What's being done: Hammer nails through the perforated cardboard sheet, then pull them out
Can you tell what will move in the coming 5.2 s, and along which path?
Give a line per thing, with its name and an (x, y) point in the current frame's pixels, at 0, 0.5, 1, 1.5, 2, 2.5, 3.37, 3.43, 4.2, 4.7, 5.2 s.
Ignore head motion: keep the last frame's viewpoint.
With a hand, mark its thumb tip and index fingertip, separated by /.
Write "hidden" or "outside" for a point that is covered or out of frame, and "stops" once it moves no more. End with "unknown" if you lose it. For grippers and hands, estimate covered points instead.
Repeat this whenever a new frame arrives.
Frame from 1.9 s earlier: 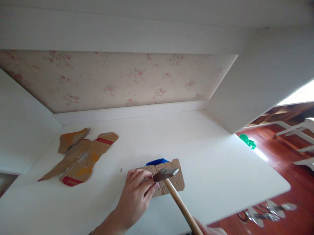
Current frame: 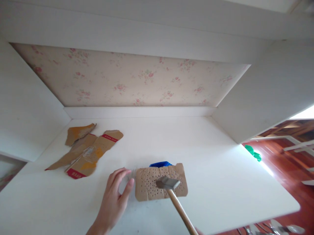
wooden-handled hammer: hidden hidden (200, 177) (189, 172) (184, 170) (179, 165) (179, 155) stops
perforated cardboard sheet: (159, 183) (159, 183) (159, 183) (159, 183) (159, 183) (159, 183) (159, 183) (159, 183) (162, 182) (157, 143) (146, 142)
left hand: (130, 180)/(130, 172) (127, 174)/(128, 174) (133, 171)/(127, 185) (133, 172)/(128, 187) (126, 169)/(123, 187) (126, 169)/(124, 186) (126, 170)/(120, 184) (127, 170)/(120, 183) (128, 172)/(125, 188) (126, 168)/(122, 180) (133, 140)/(138, 139)

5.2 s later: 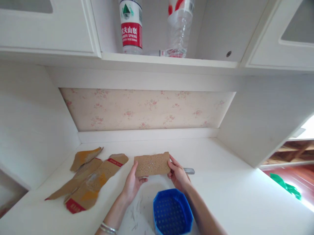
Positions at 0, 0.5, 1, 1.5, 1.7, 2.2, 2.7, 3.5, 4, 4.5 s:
left hand: (139, 162)/(144, 162) (142, 166)/(143, 164) (143, 166)/(145, 164) (146, 169)/(146, 166) (145, 169)/(146, 166) (147, 170)/(146, 165) (147, 170)/(147, 169) stops
right hand: (168, 160)/(167, 154) (163, 161)/(161, 164) (159, 165)/(155, 164) (159, 165)/(154, 164) (159, 164)/(155, 161) (157, 166)/(154, 161) (161, 164)/(158, 164) (161, 163)/(157, 163) (160, 164)/(155, 162) (160, 163)/(153, 162)

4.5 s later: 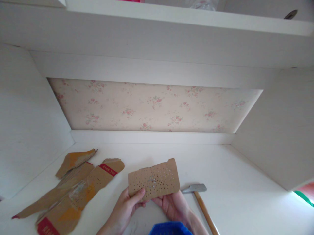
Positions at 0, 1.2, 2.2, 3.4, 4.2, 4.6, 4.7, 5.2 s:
perforated cardboard sheet: (154, 180) (160, 187) (157, 182) (158, 182) (156, 181) (157, 181) (156, 181) (149, 176)
left hand: (145, 189)/(145, 186) (149, 195)/(150, 189) (149, 192)/(148, 187) (150, 192)/(146, 180) (150, 190)/(145, 183) (150, 190)/(146, 187) (149, 190)/(146, 184) (143, 185)/(137, 173)

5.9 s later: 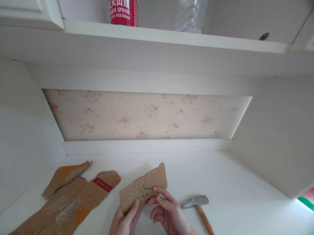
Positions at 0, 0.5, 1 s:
right hand: (158, 196)/(153, 190) (152, 200)/(152, 198) (152, 200)/(152, 207)

